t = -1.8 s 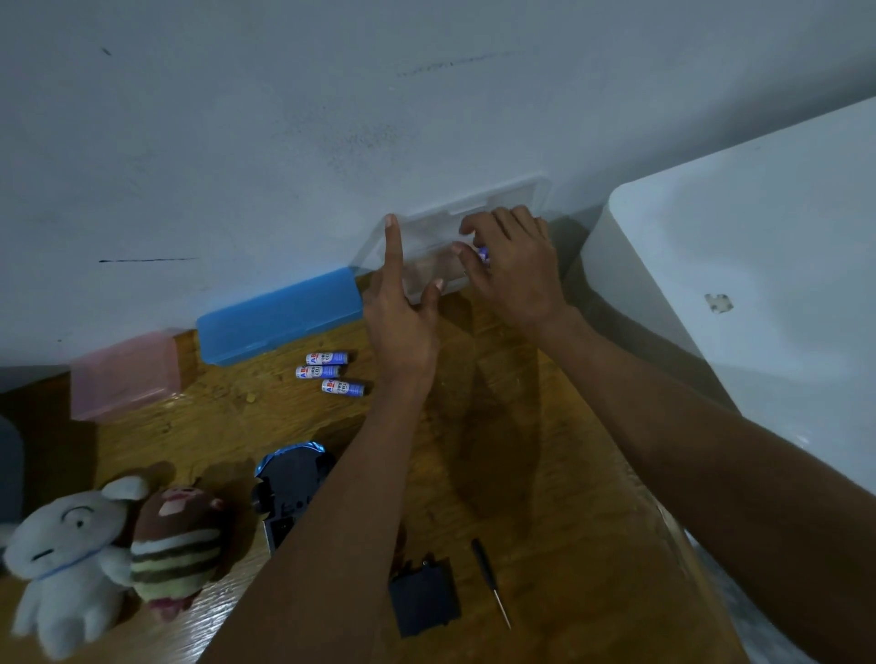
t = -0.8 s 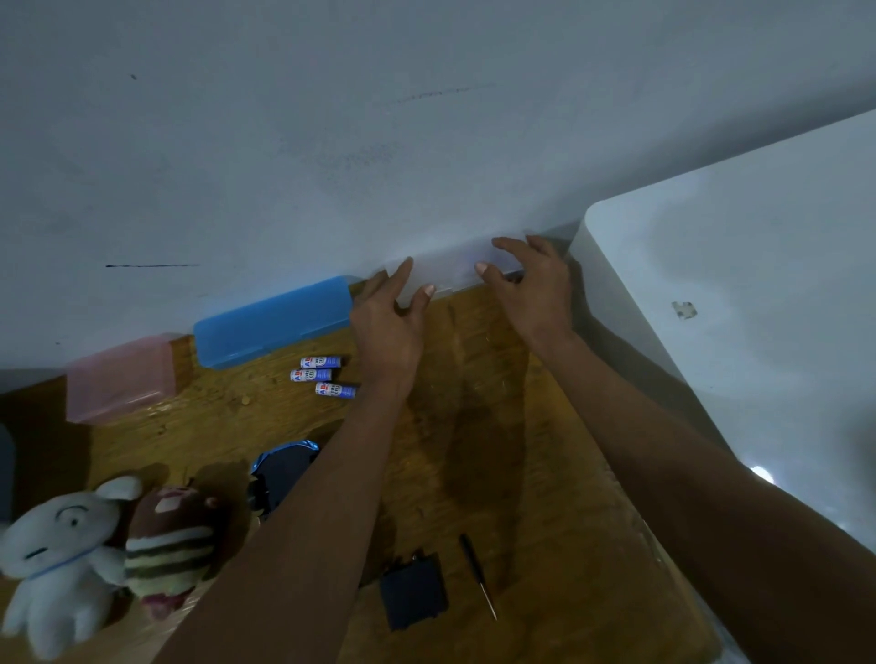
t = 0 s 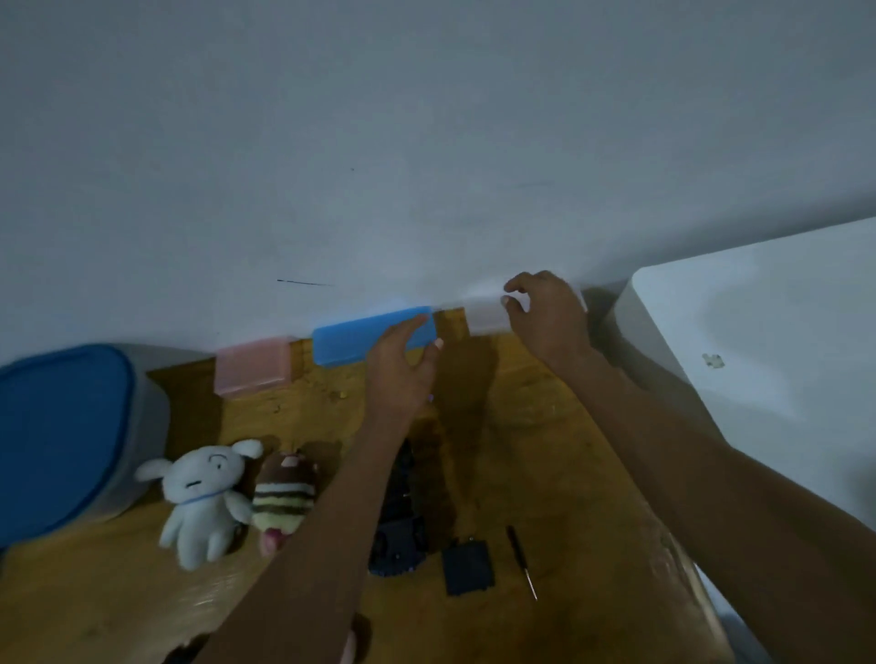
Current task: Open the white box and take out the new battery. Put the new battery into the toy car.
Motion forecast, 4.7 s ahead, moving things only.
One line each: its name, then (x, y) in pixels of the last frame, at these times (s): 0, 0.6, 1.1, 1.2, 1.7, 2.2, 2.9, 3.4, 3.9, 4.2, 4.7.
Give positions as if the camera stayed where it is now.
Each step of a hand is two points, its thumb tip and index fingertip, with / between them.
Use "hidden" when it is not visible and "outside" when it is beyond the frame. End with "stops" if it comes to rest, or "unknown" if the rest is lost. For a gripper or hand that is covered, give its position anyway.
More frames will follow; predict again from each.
blue and white battery: (398, 372) (398, 372) hidden hidden hidden hidden (354, 567) (331, 573) (321, 573) (302, 600) (286, 607)
blue toy car: (398, 513) (389, 497) (388, 498) (386, 498) (379, 496) (364, 550) (365, 566) (365, 544) (353, 539) (353, 542) (354, 529)
left hand: (439, 340)/(426, 316) (423, 503)/(381, 432) (438, 556)/(384, 447) (435, 556)/(380, 449) (423, 555)/(356, 450) (399, 609)/(342, 493) (404, 624)/(350, 498) (396, 600)/(350, 485) (383, 596)/(333, 479) (385, 597)/(332, 477) (391, 579)/(329, 465)
right hand: (506, 295)/(508, 288) (381, 402)/(380, 363) (388, 407)/(406, 398) (386, 411)/(406, 404) (452, 389)/(435, 429) (364, 442)/(386, 513) (337, 497)/(387, 515) (339, 500)/(381, 511) (363, 511)/(372, 484) (353, 519)/(366, 512) (367, 497)/(372, 497)

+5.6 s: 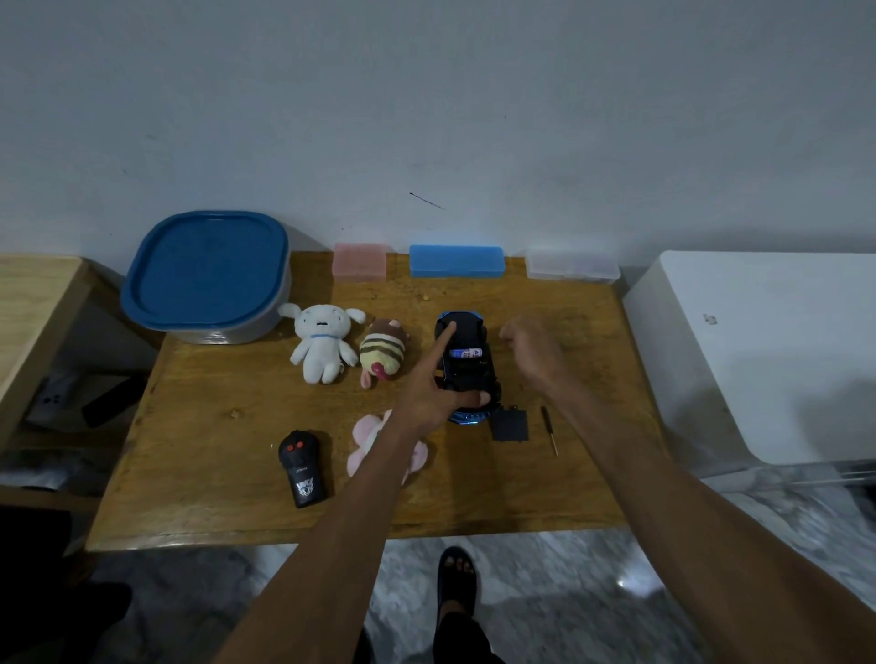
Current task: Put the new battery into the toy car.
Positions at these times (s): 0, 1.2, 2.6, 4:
blue toy car: (467, 367) (463, 371) (467, 352) (463, 344)
left hand: (485, 399)/(454, 326) (472, 411)/(457, 332) (475, 393)/(454, 313) (471, 389)/(449, 305)
right hand: (511, 327)/(500, 343) (465, 367)/(469, 364) (474, 326)/(475, 301) (511, 333)/(508, 351)

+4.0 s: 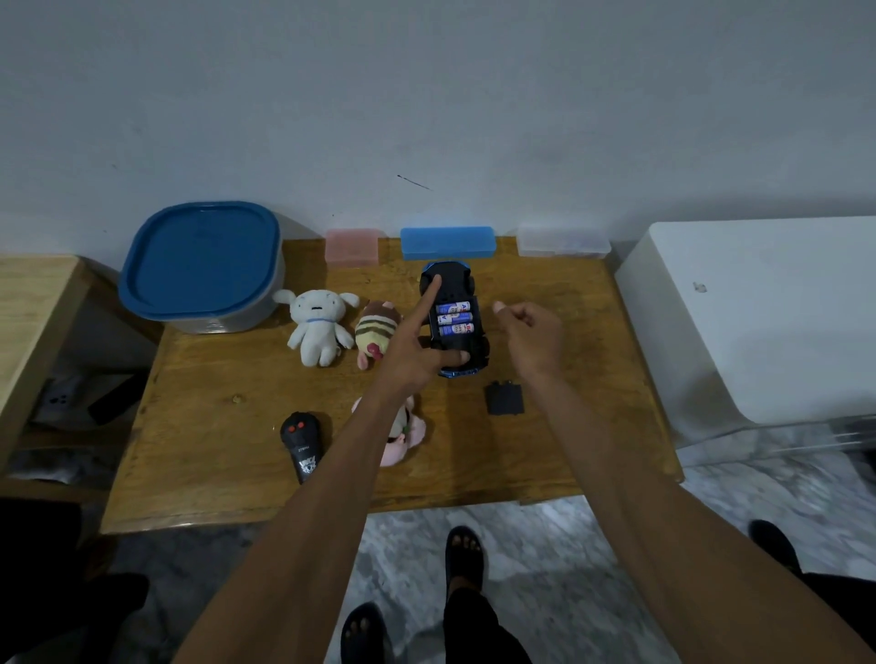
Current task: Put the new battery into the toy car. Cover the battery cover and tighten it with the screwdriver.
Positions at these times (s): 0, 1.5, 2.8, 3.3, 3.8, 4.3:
blue toy car: (453, 319) (453, 329) (451, 330) (459, 330) (481, 341) (485, 349)
black battery cover: (504, 398) (455, 307) (450, 326) (458, 327) (475, 347) (475, 347)
small black screwdriver: (542, 400) (542, 400) (542, 400) (542, 400) (542, 400) (544, 378)
left hand: (463, 362)/(438, 281) (453, 369)/(441, 292) (456, 371)/(443, 293) (462, 371)/(456, 300) (485, 381)/(481, 316) (487, 388)/(485, 324)
right hand: (500, 306)/(498, 323) (477, 288)/(473, 282) (460, 306)/(458, 301) (467, 304)/(465, 300) (539, 354)/(541, 355) (538, 384)/(539, 388)

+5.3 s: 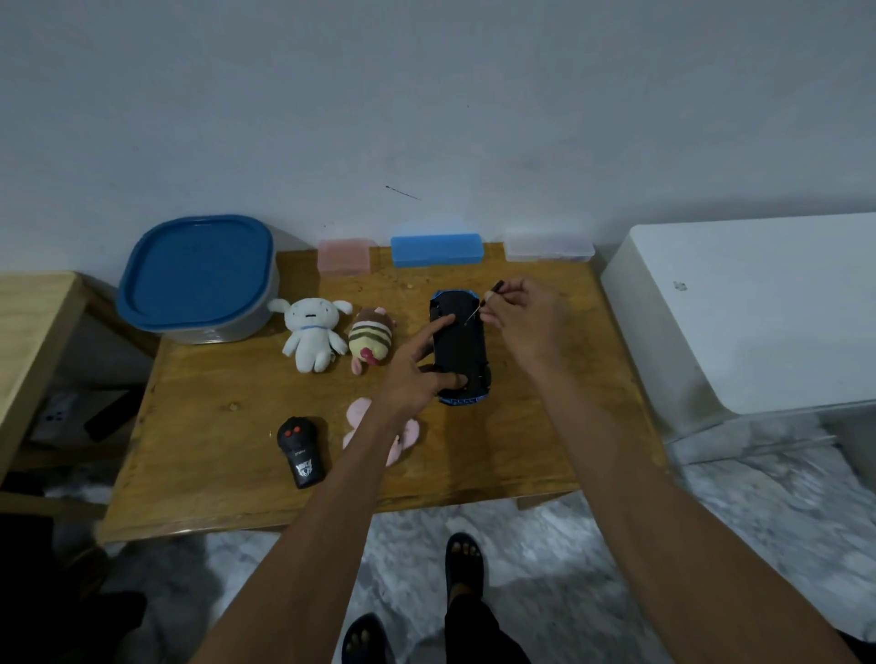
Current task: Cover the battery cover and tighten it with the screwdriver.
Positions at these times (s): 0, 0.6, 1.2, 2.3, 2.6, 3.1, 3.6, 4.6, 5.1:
blue toy car: (460, 346) (452, 350) (450, 351) (465, 353) (470, 352) (478, 357) (481, 358) (482, 360) (491, 355)
small black screwdriver: (485, 301) (477, 302) (477, 307) (485, 300) (491, 296) (492, 296) (499, 297) (527, 285) (560, 283)
left hand: (463, 385)/(456, 318) (457, 389)/(449, 321) (456, 389)/(445, 323) (470, 389)/(456, 327) (475, 389)/(463, 325) (483, 392)/(472, 329) (488, 395)/(476, 331) (477, 350)/(483, 324) (491, 357)/(486, 301)
right hand: (492, 295)/(494, 292) (483, 298)/(485, 295) (485, 302)/(488, 296) (473, 294)/(487, 293) (480, 290)/(493, 284) (482, 294)/(494, 275) (488, 295)/(503, 279) (515, 277)/(536, 276) (555, 266)/(574, 265)

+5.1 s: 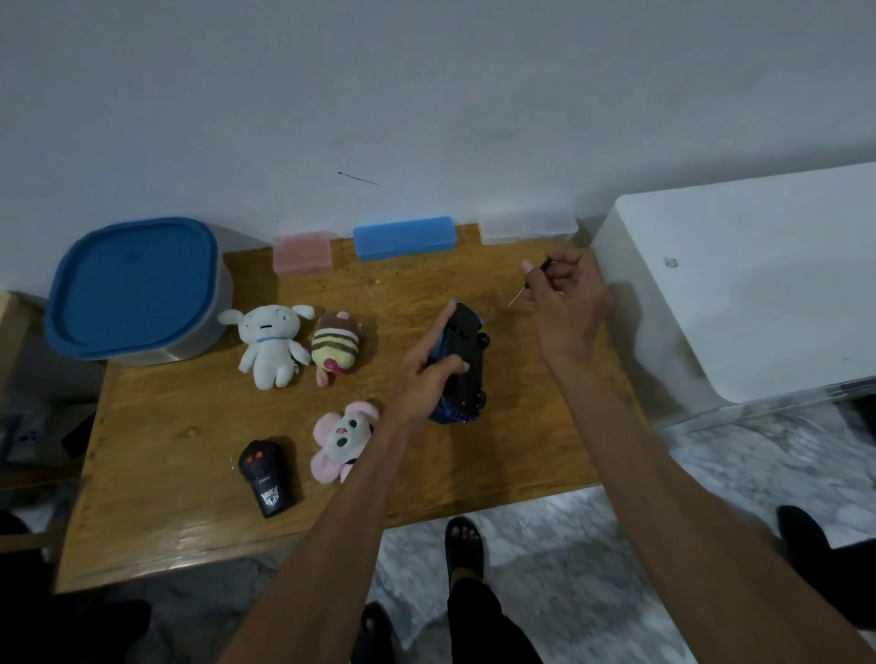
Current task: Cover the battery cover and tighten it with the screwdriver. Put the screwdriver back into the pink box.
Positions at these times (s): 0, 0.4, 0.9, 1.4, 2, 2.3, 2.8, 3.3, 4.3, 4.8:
blue toy car: (460, 364) (452, 361) (455, 354) (459, 349) (485, 354) stops
small black screwdriver: (531, 281) (528, 280) (509, 273) (506, 288) (340, 240) (318, 257) (314, 231) (313, 238) (309, 254) (309, 254)
left hand: (462, 363)/(453, 301) (452, 341)/(456, 305) (488, 363)/(472, 317) (501, 353)/(473, 308) (289, 265)/(276, 241) (293, 276)/(291, 245) (281, 263)/(264, 216) (277, 269)/(264, 203) (280, 266)/(278, 234) (283, 260)/(286, 252)
right hand: (527, 259)/(548, 256) (527, 260)/(543, 257) (519, 261)/(525, 272) (508, 285)/(497, 280) (320, 243)/(326, 242) (307, 265)/(301, 242) (297, 225)/(298, 215) (307, 239)/(304, 236) (314, 250)/(310, 242) (314, 257)/(316, 240)

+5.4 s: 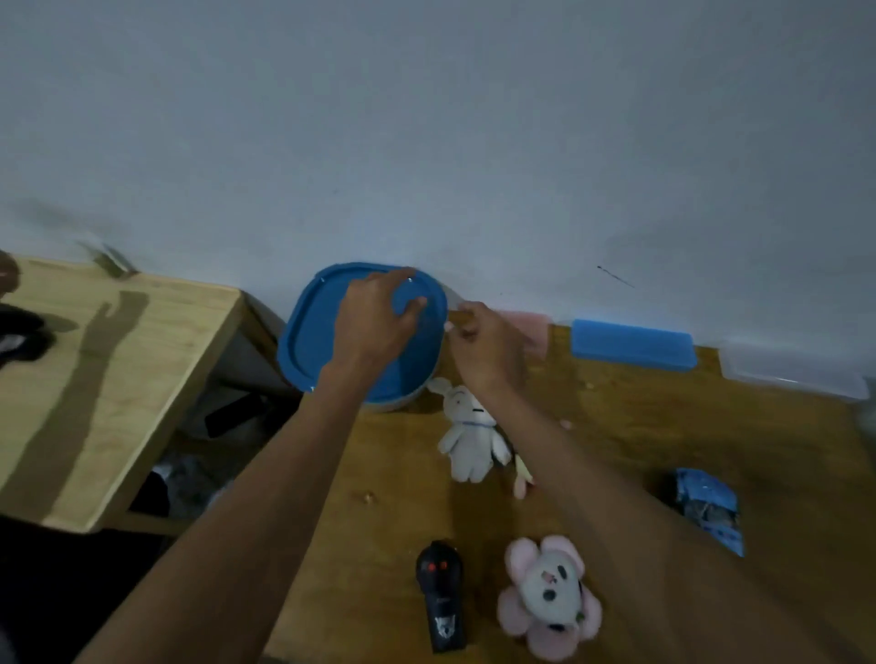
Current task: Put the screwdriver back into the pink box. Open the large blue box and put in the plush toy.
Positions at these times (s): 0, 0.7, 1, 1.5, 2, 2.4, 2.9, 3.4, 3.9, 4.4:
large blue box lid: (361, 333) (365, 328) (353, 314) (311, 481) (314, 549) stops
white dog plush: (471, 430) (471, 430) (471, 430) (471, 430) (471, 430) (471, 430) (479, 414) (480, 317) (349, 313) (356, 319)
brown striped plush: (523, 471) (523, 471) (523, 471) (523, 471) (523, 471) (523, 471) (540, 442) (544, 323) (389, 312) (386, 327)
left hand: (425, 298)/(411, 271) (333, 359)/(308, 322) (329, 353)/(289, 301) (275, 571)/(239, 469) (283, 630)/(253, 536) (409, 502)/(392, 459) (487, 451)/(481, 395) (491, 348)/(478, 291) (361, 332)/(353, 283) (358, 329)/(357, 293)
right hand: (451, 322)/(458, 303) (406, 354)/(436, 316) (376, 345)/(434, 298) (340, 537)/(401, 466) (343, 591)/(386, 555) (479, 470)/(496, 446) (519, 449)/(531, 413) (522, 341)/(553, 280) (385, 320)/(397, 275) (386, 317)/(394, 282)

